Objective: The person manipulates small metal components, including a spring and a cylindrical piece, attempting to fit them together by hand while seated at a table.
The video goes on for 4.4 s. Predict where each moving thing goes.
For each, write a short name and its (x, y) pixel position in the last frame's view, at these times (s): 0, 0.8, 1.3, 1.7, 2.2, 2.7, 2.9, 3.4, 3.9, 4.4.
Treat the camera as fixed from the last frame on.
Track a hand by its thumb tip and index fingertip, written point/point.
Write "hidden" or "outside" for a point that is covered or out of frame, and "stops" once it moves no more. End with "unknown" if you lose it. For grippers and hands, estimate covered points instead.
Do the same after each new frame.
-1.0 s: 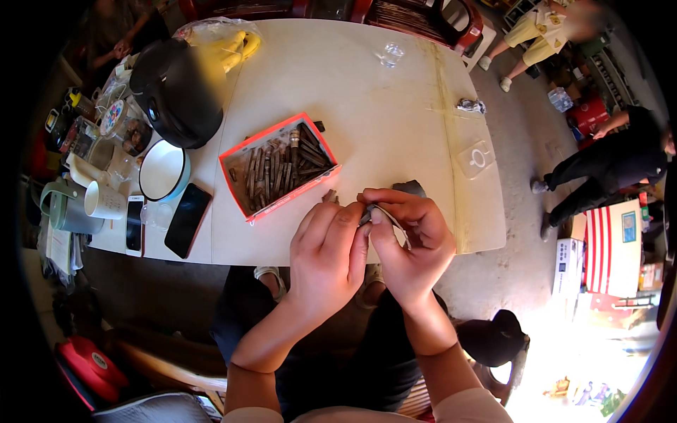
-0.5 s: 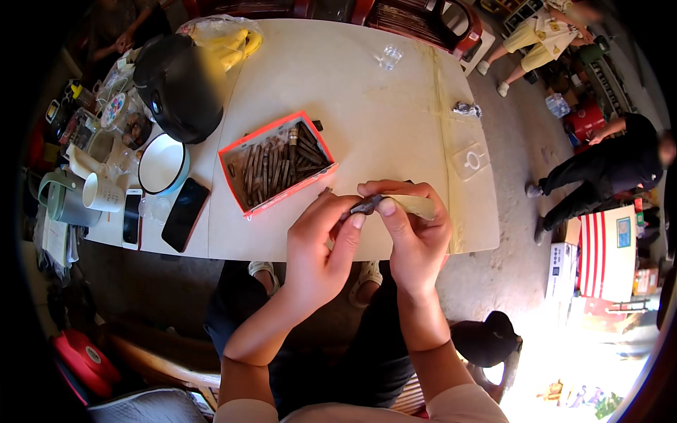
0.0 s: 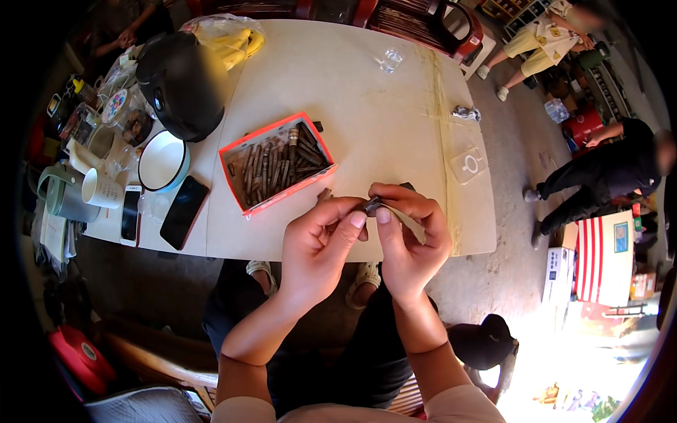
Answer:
small cylindrical metal bit: (369, 206) (361, 205) (351, 202) (365, 209) (361, 208) (358, 202) (366, 206) (361, 206) (365, 211) (370, 207)
folded gray sandpaper piece: (405, 219) (396, 239) (365, 245) (369, 246) (366, 244) (370, 245) (379, 245) (407, 237) (395, 240) (402, 231)
left hand: (360, 218)/(368, 209) (359, 219)/(363, 198) (346, 215)/(352, 198) (353, 219)/(358, 201) (355, 223)/(357, 204) (345, 223)/(351, 198) (351, 224)/(357, 201) (352, 222)/(365, 205) (359, 229)/(365, 204) (363, 223)/(369, 200)
right hand: (377, 213)/(389, 205) (372, 218)/(391, 211) (369, 225)/(369, 214) (371, 224)/(372, 213) (369, 225)/(370, 213) (365, 223)/(372, 217) (362, 224)/(372, 220) (389, 226)/(406, 218) (381, 229)/(396, 231) (387, 223)/(399, 222)

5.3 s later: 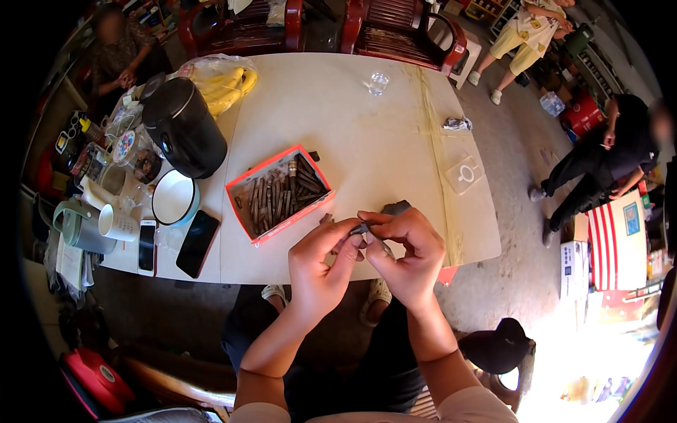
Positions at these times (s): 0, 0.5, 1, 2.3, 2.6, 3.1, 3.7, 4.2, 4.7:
small cylindrical metal bit: (359, 228) (355, 228) (354, 226) (390, 215) (375, 216) (376, 223) (372, 223) (376, 218) (366, 213)
folded gray sandpaper piece: (382, 244) (384, 236) (384, 243) (416, 237) (400, 237) (401, 243) (397, 245) (413, 233) (396, 225)
left hand: (359, 241)/(360, 222) (353, 240)/(355, 220) (354, 239)/(354, 216) (389, 225)/(391, 209) (376, 221)/(380, 212) (369, 230)/(371, 217) (373, 233)/(372, 222) (371, 227)/(375, 215) (361, 223)/(365, 206)
right hand: (374, 236)/(383, 238) (370, 235)/(381, 232) (367, 234)/(378, 234) (401, 226)/(410, 223) (384, 229)/(398, 224) (385, 234)/(396, 233) (382, 235)/(398, 232) (399, 228)/(409, 225) (415, 226)/(413, 221)

